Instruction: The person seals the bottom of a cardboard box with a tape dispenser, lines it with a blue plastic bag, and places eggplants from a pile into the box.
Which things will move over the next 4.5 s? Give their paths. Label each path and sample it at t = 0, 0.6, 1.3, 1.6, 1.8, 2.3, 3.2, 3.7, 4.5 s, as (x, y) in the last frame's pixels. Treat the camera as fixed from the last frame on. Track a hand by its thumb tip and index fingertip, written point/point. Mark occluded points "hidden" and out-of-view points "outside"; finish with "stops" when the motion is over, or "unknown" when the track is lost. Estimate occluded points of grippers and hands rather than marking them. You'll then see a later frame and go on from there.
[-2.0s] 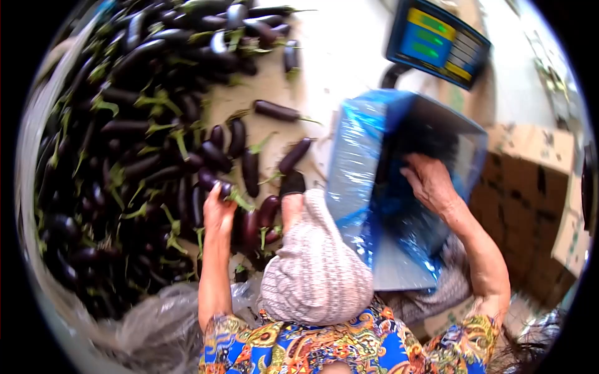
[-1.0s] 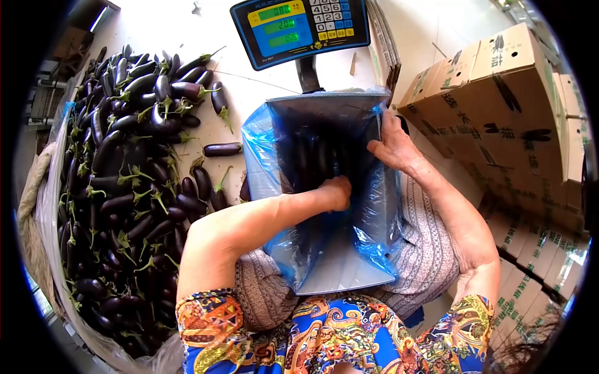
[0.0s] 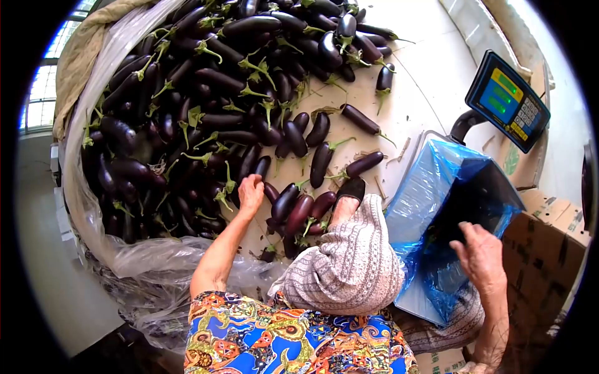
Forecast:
blue plastic liner bag: (447, 229) (447, 229) (447, 229) (447, 229) (447, 229) (447, 229) (447, 229) (447, 229) (476, 261)
long purple eggplant: hidden hidden hidden (452, 237) (480, 244) (516, 267) (519, 288) (508, 258) (414, 244)
thick dark eggplant: hidden hidden hidden (231, 131) (256, 119) (325, 82) (445, 212) hidden hidden
left hand: (261, 183)/(259, 176) (253, 157)/(249, 148) (223, 123)/(226, 113) (217, 133)/(224, 119) (244, 135)/(245, 114) (304, 50)/(352, 69) (451, 219)/(462, 192) (476, 271)/(503, 243) (411, 243)/(416, 243)
right hand: (456, 245)/(464, 229) (447, 210)/(454, 196) (444, 222)/(448, 201) (456, 246)/(464, 221) (494, 246)/(495, 218) (525, 251)/(530, 245) (530, 267)/(530, 259) (510, 269)/(521, 244) (518, 281)/(514, 278)

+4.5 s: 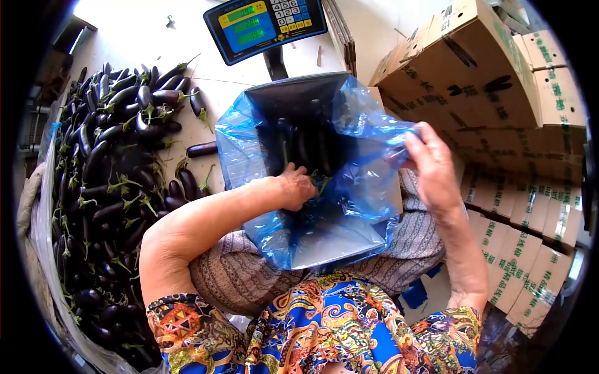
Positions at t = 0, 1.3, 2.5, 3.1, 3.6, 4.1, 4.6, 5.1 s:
blue plastic liner bag: (316, 173) (315, 177) (301, 168) stops
glossy dark eggplant: (214, 253) (214, 253) (214, 253) (214, 253) (205, 259) (248, 173) hidden hidden
left hand: (298, 201)/(307, 195) (348, 284)/(351, 275) (169, 225)/(168, 217) (200, 257)/(197, 254) (201, 261)/(207, 253) (224, 188)/(213, 134) (186, 239)/(186, 234) (211, 205)/(206, 205)
right hand: (407, 134)/(398, 136) (413, 136)/(408, 134) (306, 166)/(316, 163) (290, 175)/(289, 165) (299, 184)/(303, 175) (241, 164)/(250, 126) (310, 177)/(313, 159) (297, 166)/(308, 157)

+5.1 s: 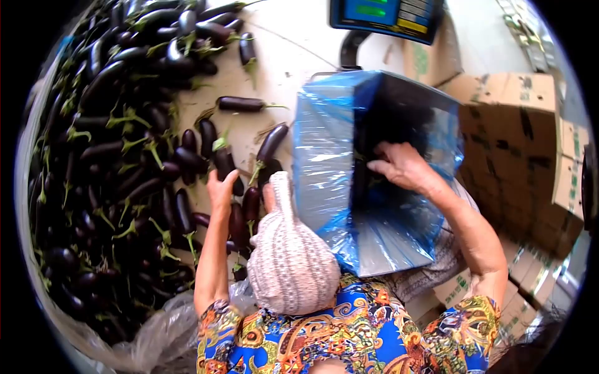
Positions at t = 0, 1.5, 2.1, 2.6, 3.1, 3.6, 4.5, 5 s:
dark purple eggplant: (227, 170) (391, 201) (378, 187) (377, 177) hidden hidden hidden hidden
plump purple eggplant: (191, 160) (191, 160) (191, 160) (191, 160) (191, 160) (204, 158) (400, 174) (392, 152)
slightly curved dark eggplant: hidden (187, 148) (187, 148) (187, 148) (187, 148) (191, 158) (248, 136) (248, 136)
left hand: (236, 172)/(227, 168) (277, 187)/(278, 172) (260, 185)/(261, 177) (229, 175)/(229, 168) (221, 181)/(214, 173) (203, 172)/(206, 176) (282, 151)/(291, 140) (247, 108)/(231, 100)
right hand: (372, 165)/(379, 158) (384, 185)/(379, 171) (379, 179)/(379, 159) (376, 160)/(384, 147) (375, 145)/(383, 122) (371, 148)/(378, 125) (394, 177)/(406, 163) (381, 150)/(397, 117)

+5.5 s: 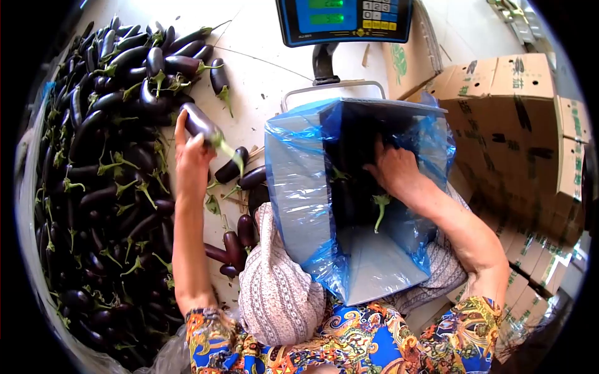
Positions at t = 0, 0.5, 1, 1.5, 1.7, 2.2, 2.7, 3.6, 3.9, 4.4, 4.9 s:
straight purple eggplant: (200, 125) (369, 179) (358, 167) hidden hidden hidden hidden hidden hidden hidden hidden
short purple eggplant: (162, 206) (162, 206) (162, 206) (162, 206) (162, 206) (176, 205) (176, 194) (195, 184) stops
eggplant with long forked stem: hidden hidden hidden hidden hidden hidden hidden (159, 224) (126, 173) (351, 197) (337, 174)
left hand: (198, 133)/(186, 110) (378, 193)/(377, 148) (365, 172)/(356, 145) (211, 206)/(203, 185) (169, 236)/(157, 224) (173, 217)/(170, 202) (174, 200)/(180, 190) (156, 240)/(150, 221) (151, 206)/(107, 156) (367, 197)/(369, 150) (347, 170)/(350, 143)
right hand: (368, 168)/(380, 131) (382, 166)/(380, 146) (382, 176)/(374, 148) (373, 178)/(354, 158) (371, 178)/(352, 157) (370, 176)/(349, 156) (374, 180)/(355, 159) (371, 178)/(357, 160) (372, 178)/(358, 157) (370, 177)/(363, 162) (370, 173)/(367, 162)

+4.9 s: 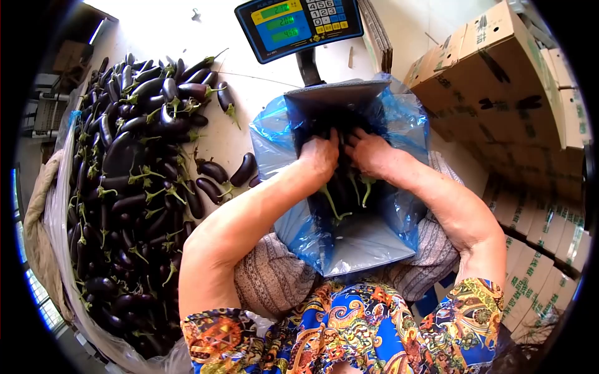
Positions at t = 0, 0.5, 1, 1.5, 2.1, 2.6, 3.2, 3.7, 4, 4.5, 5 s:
plump purple eggplant: hidden (359, 156) (359, 156) (359, 156) (364, 157) (361, 165) (360, 149) (364, 149) (363, 152) (372, 139) (371, 155)
large long-stemmed eggplant: hidden hidden (191, 206) (215, 205) (241, 182) (266, 172) (265, 167) (269, 165) (270, 176) (270, 173) (280, 181)
left hand: (332, 159)/(330, 134) (240, 179)/(239, 160) (212, 222)/(199, 215) (215, 212)/(221, 211) (239, 226)/(244, 186) (266, 212)/(268, 176) (267, 205)/(265, 173) (270, 204)/(271, 175) (264, 216)/(266, 185) (266, 215)/(268, 180) (270, 228)/(277, 186)
right hand: (354, 159)/(350, 149) (343, 151)/(342, 125) (325, 174)/(314, 144) (347, 146)/(346, 132) (376, 179)/(366, 169) (366, 185)/(348, 166) (336, 142)/(341, 122) (340, 139)/(340, 119) (350, 171)/(356, 125) (373, 125)/(381, 121) (392, 156)/(382, 144)

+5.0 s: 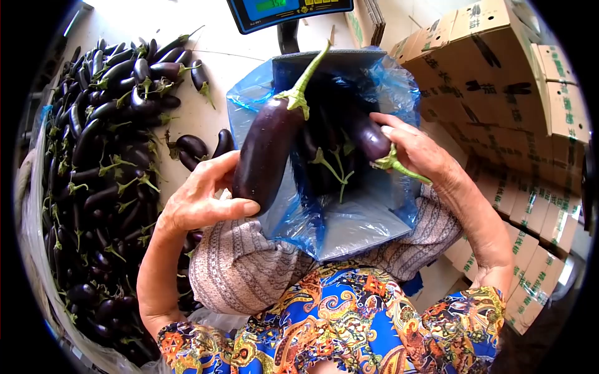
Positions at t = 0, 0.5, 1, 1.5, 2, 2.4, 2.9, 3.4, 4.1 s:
plump purple eggplant: (360, 129) (411, 130) (426, 132) (433, 137) (413, 152) (391, 159) (333, 180) (339, 171) (341, 168)
large long-stemmed eggplant: (268, 154) (288, 187) (334, 137) (312, 177) (303, 178) (343, 214) hidden hidden hidden
left hand: (259, 209)/(262, 161) (265, 228)/(282, 172) (298, 103)/(338, 100) (332, 208)/(295, 142) (327, 198)/(311, 188) (357, 167)/(392, 121) (343, 171)/(324, 132) (345, 160)/(325, 123) (346, 176)/(330, 132)
right hand: (386, 129)/(372, 118) (445, 134)/(415, 117) (459, 144)/(430, 116) (452, 162)/(438, 142) (436, 169)/(418, 142) (414, 166)/(393, 152) (389, 166)/(386, 142) (399, 182)/(403, 169) (377, 181)/(382, 171)

